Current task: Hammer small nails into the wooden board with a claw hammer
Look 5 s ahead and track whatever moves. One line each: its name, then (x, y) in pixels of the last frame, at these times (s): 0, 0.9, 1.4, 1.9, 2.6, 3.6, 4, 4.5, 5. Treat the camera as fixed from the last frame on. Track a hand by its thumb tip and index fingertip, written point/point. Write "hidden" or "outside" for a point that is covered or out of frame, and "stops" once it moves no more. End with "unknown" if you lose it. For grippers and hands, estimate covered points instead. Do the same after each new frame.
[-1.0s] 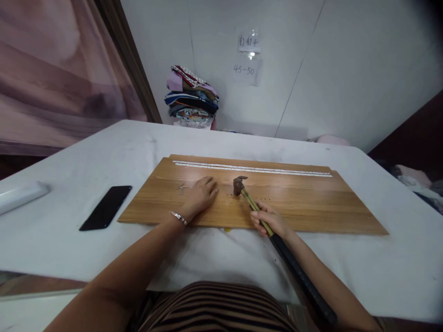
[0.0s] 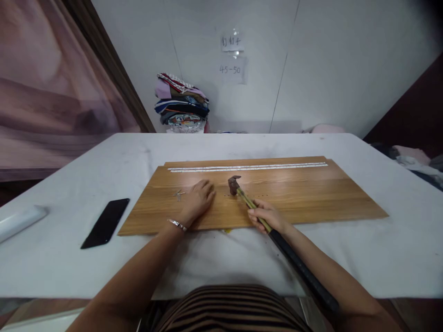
claw hammer with yellow and black handle: (268, 229) (272, 228) (272, 227) (275, 224) (272, 228) (227, 178) (166, 227) (192, 233) (191, 228)
left hand: (213, 191)/(214, 188) (213, 192)/(214, 187) (213, 192)/(214, 187) (214, 192)/(216, 189) (222, 202)/(222, 196) (224, 133)/(233, 147) (197, 181)/(202, 196) (220, 194)/(224, 207) (220, 191)/(224, 205)
right hand: (247, 212)/(247, 206) (250, 210)/(244, 202) (250, 210)/(248, 206) (254, 207)/(254, 203) (250, 211)/(249, 207) (227, 164)/(225, 148) (277, 169)/(276, 165) (276, 179)/(275, 178) (277, 179)/(275, 177)

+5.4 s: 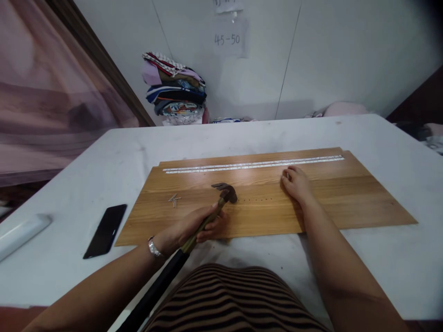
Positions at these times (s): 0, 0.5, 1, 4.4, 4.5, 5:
claw hammer with yellow and black handle: (187, 247) (188, 247) (187, 248) (187, 239) (185, 236) (234, 177)
left hand: (219, 204)/(223, 217) (221, 204)/(224, 217) (220, 204)/(224, 217) (219, 201)/(219, 218) (217, 194)/(219, 207) (219, 117)/(228, 137)
right hand: (283, 176)/(281, 173) (283, 176)/(280, 173) (283, 176)/(280, 173) (214, 260)/(217, 257) (215, 244)/(220, 249) (215, 167)/(216, 165)

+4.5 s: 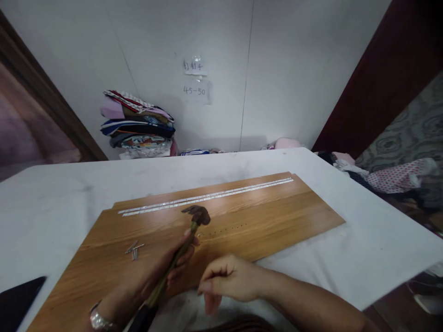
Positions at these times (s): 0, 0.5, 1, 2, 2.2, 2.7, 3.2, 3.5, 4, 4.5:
claw hammer with yellow and black handle: (154, 298) (212, 210) (270, 257) (254, 290) (252, 291) (249, 295) (248, 294) (248, 295) (248, 291) (247, 290)
left hand: (194, 232)/(196, 247) (195, 159)/(203, 174) (182, 233)/(185, 235) (187, 249)/(190, 253) (188, 250)/(190, 253) (186, 252)/(188, 258) stops
right hand: (196, 292)/(200, 300) (193, 203)/(193, 201) (241, 226)/(239, 227) (222, 256)/(234, 263) (221, 255)/(234, 264) (219, 258)/(232, 264) (219, 257)/(229, 258) stops

